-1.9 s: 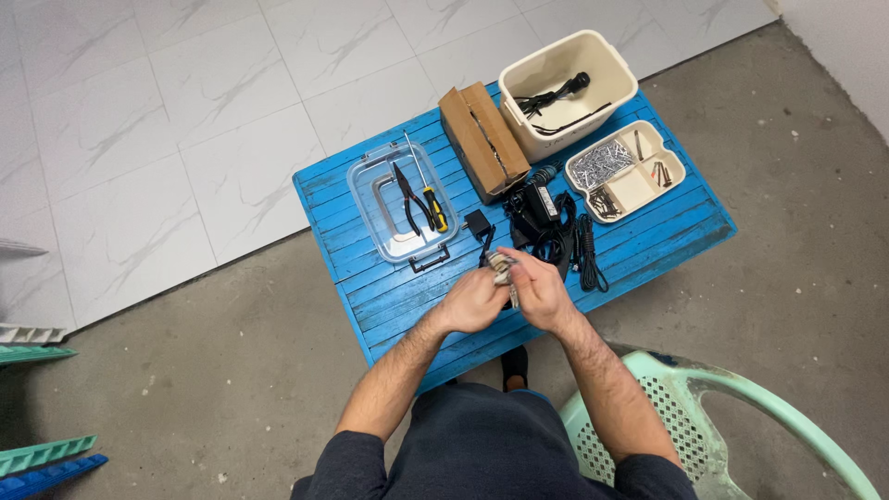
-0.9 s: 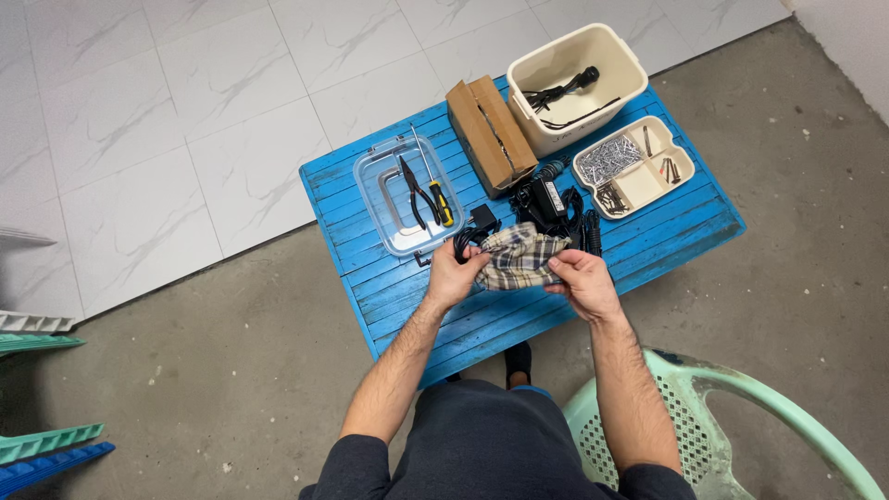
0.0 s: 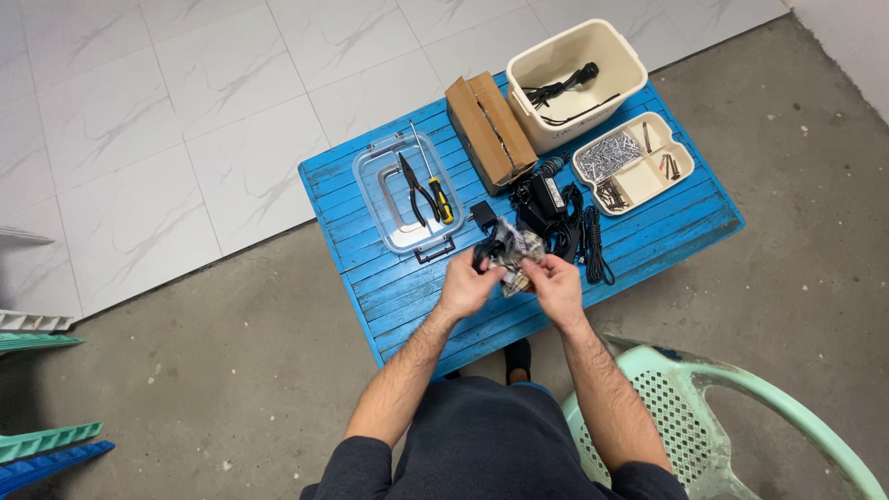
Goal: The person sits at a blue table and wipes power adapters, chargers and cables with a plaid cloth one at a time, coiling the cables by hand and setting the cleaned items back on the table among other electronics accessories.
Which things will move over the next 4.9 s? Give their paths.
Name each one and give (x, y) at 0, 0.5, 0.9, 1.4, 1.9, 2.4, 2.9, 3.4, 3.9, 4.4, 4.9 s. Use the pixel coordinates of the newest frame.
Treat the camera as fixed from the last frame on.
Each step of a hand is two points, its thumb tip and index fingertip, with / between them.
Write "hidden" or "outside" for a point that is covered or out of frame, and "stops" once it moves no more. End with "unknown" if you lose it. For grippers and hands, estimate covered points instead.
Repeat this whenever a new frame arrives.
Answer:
plaid cloth: (518, 256) (491, 265) (499, 281) (507, 278) (502, 276) (524, 264) (493, 291) (513, 279) (504, 287) (529, 277) (481, 305)
coiled black power cord: (488, 253) (472, 248) (438, 230) (467, 269) (465, 262) (461, 264) (478, 289) (484, 281) (486, 263) (478, 259) (462, 254)
left hand: (501, 272)/(481, 273) (480, 269)/(468, 266) (454, 243)/(435, 250) (489, 278)/(488, 264) (486, 273)/(461, 269) (443, 241)/(451, 270) (472, 255)/(476, 288) (463, 247)/(473, 283) (453, 244)/(475, 259) (444, 247)/(468, 256) (421, 247)/(445, 254)
right hand: (527, 261)/(524, 267) (514, 293)/(521, 244) (515, 274)/(503, 262) (525, 264)/(525, 237) (527, 265)/(537, 235) (546, 260)/(556, 263) (494, 274)/(490, 257) (517, 249)/(498, 260) (534, 254)/(505, 253) (554, 260)/(530, 255) (490, 274)/(481, 287)

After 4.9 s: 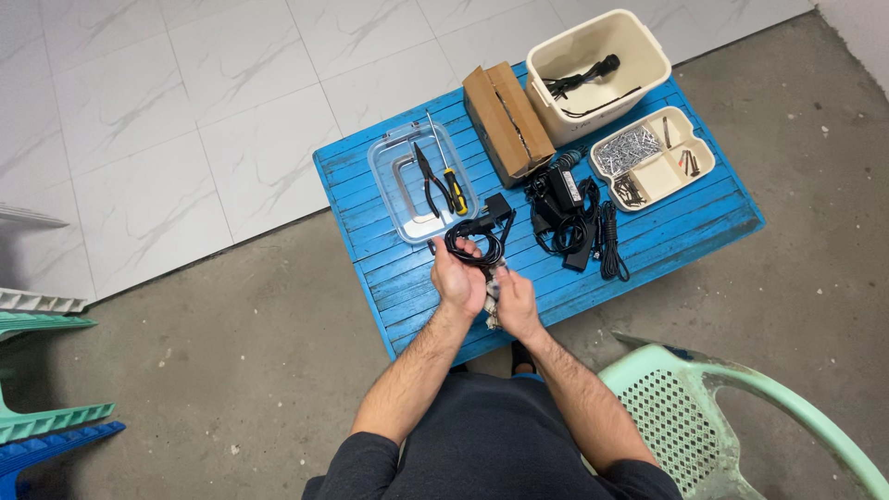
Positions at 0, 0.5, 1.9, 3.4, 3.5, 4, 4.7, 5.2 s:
plaid cloth: (492, 297) (496, 284) (493, 295) (526, 270) stops
coiled black power cord: (474, 244) (472, 240) (480, 262) (516, 219) (525, 212) (582, 118) (582, 117) (591, 89)
left hand: (433, 236)/(457, 244) (432, 236)/(456, 244) (451, 241)/(460, 268) (506, 221)/(505, 215) (514, 214)/(513, 206) (501, 202)/(503, 201) (493, 222)/(492, 223) (510, 277)/(499, 267)
right hand: (501, 266)/(491, 278) (495, 280)/(495, 273) (503, 276)/(510, 285) (529, 226)/(519, 222) (539, 214)/(527, 210) (586, 117)/(597, 123) (579, 103)/(586, 101) (539, 248)/(537, 241)

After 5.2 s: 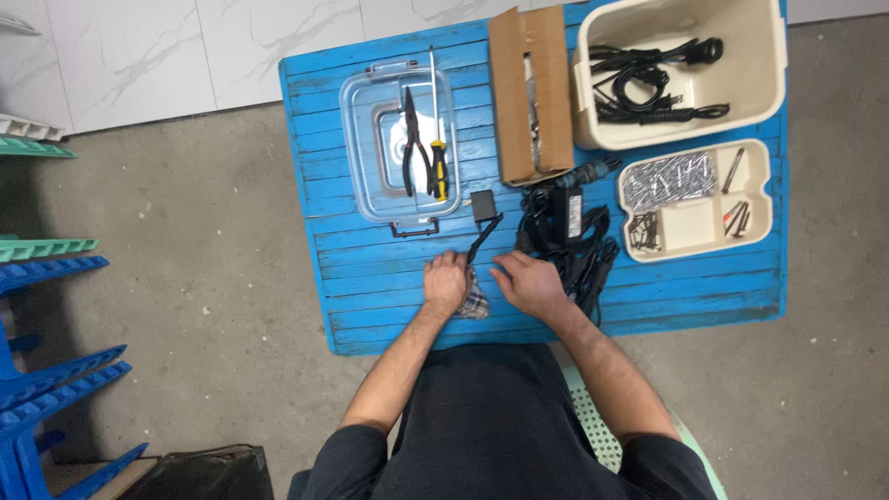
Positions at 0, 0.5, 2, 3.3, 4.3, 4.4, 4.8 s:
black power adapter with white label and cable: (568, 215) (568, 215) (461, 300) (436, 265) (448, 310) (447, 326) (394, 333)
left hand: (471, 271)/(464, 256) (471, 283)/(466, 269) (457, 276)/(468, 259) (435, 247)/(442, 244) (469, 316)/(465, 295) (466, 324)/(453, 276) (408, 312)/(410, 264)
right hand: (495, 272)/(498, 261) (526, 289)/(532, 274) (494, 307)/(504, 267) (499, 284)/(492, 268) (494, 235)/(494, 224) (527, 239)/(530, 227) (606, 250)/(594, 246)

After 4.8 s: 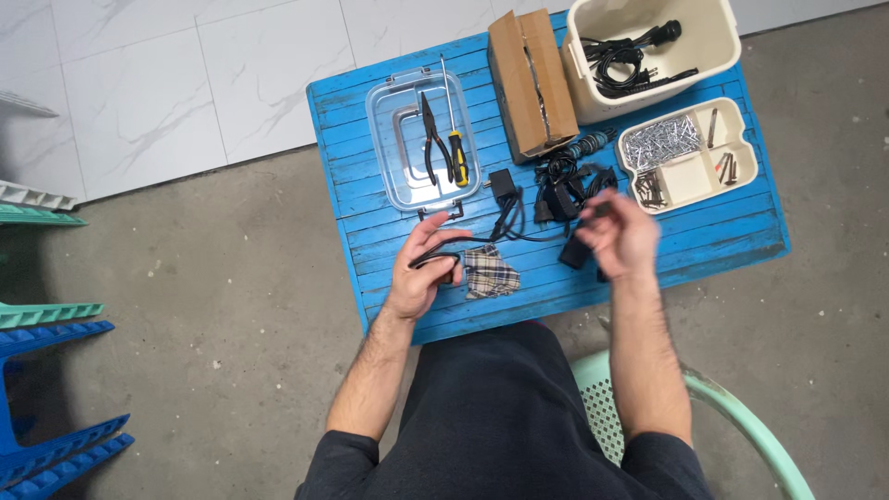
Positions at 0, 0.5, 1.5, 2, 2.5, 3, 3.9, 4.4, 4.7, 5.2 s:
plaid cloth: (489, 272) (489, 272) (489, 272) (489, 272) (489, 272) (498, 261) (455, 279) (457, 281) (486, 267) (480, 244)
black power adapter with white label and cable: (442, 269) (508, 270) (461, 290) (415, 249) (418, 283) (437, 284) (453, 256) (457, 258) (473, 260) (488, 262)
left hand: (447, 262)/(445, 218) (526, 277)/(518, 249) (483, 255)/(476, 231) (435, 257)/(423, 256) (394, 215)/(400, 237) (393, 209)/(401, 230) (422, 204)/(432, 225) (405, 209)/(422, 227) (444, 227)/(476, 219) (469, 229)/(483, 220)
right hand: (619, 195)/(607, 194) (516, 290)/(510, 224) (475, 258)/(468, 247) (552, 200)/(568, 178) (489, 275)/(492, 270) (496, 294)/(482, 277) (456, 277)/(477, 237) (459, 264)/(464, 246) (493, 227)/(474, 248) (495, 221)/(512, 195)

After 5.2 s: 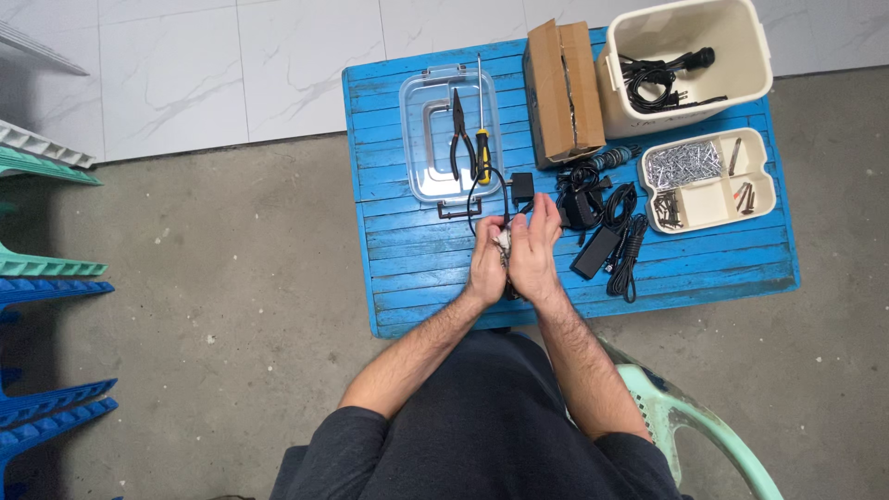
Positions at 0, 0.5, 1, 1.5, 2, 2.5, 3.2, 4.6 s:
plaid cloth: (503, 243) (498, 260) (501, 246) (505, 242) (519, 236) (525, 248) (561, 216) (518, 259)
black power adapter with white label and cable: (506, 264) (495, 222) (492, 230) (493, 239) (504, 247) (502, 246) (569, 224) (431, 287)
left hand: (491, 228)/(504, 222) (475, 196)/(486, 194) (486, 202)/(484, 203) (504, 215)/(491, 209) (497, 214)/(495, 206) (505, 229)/(497, 203) (484, 289)/(484, 252) (458, 233)/(458, 258)
right hand: (517, 223)/(535, 200) (505, 231)/(503, 237) (500, 249)/(511, 225) (507, 235)/(502, 232) (527, 218)/(513, 235) (550, 215)/(524, 220) (581, 183)/(568, 194) (523, 254)/(520, 262)

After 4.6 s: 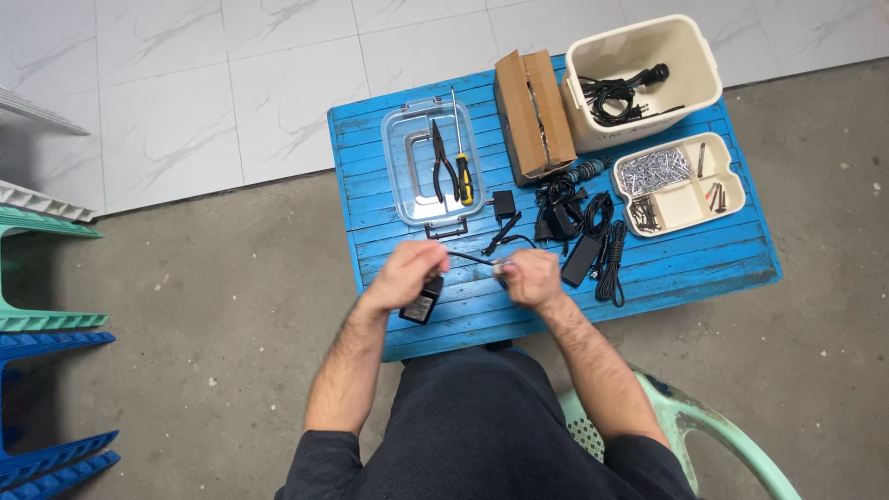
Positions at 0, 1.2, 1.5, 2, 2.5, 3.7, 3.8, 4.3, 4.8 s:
plaid cloth: (501, 268) (531, 215) (475, 250) (485, 274) (535, 228) (503, 273) (520, 272) (480, 284) (530, 265)
black power adapter with white label and cable: (421, 300) (443, 307) (444, 307) (445, 307) (432, 304) (439, 305) (428, 302) (443, 304) (415, 283)
left hand: (443, 248)/(445, 271) (462, 240)/(468, 261) (461, 240)/(468, 260) (470, 245)/(474, 269) (452, 243)/(455, 261) (457, 248)/(469, 262) (430, 239)/(441, 253) (467, 252)/(477, 266) (406, 226)/(425, 237)
right hand: (507, 264)/(507, 273) (557, 228)/(542, 213) (489, 270)/(475, 239) (490, 264)/(481, 254) (547, 241)/(536, 225) (512, 264)/(503, 255) (528, 257)/(519, 251) (486, 269)/(474, 255) (534, 251)/(525, 250)

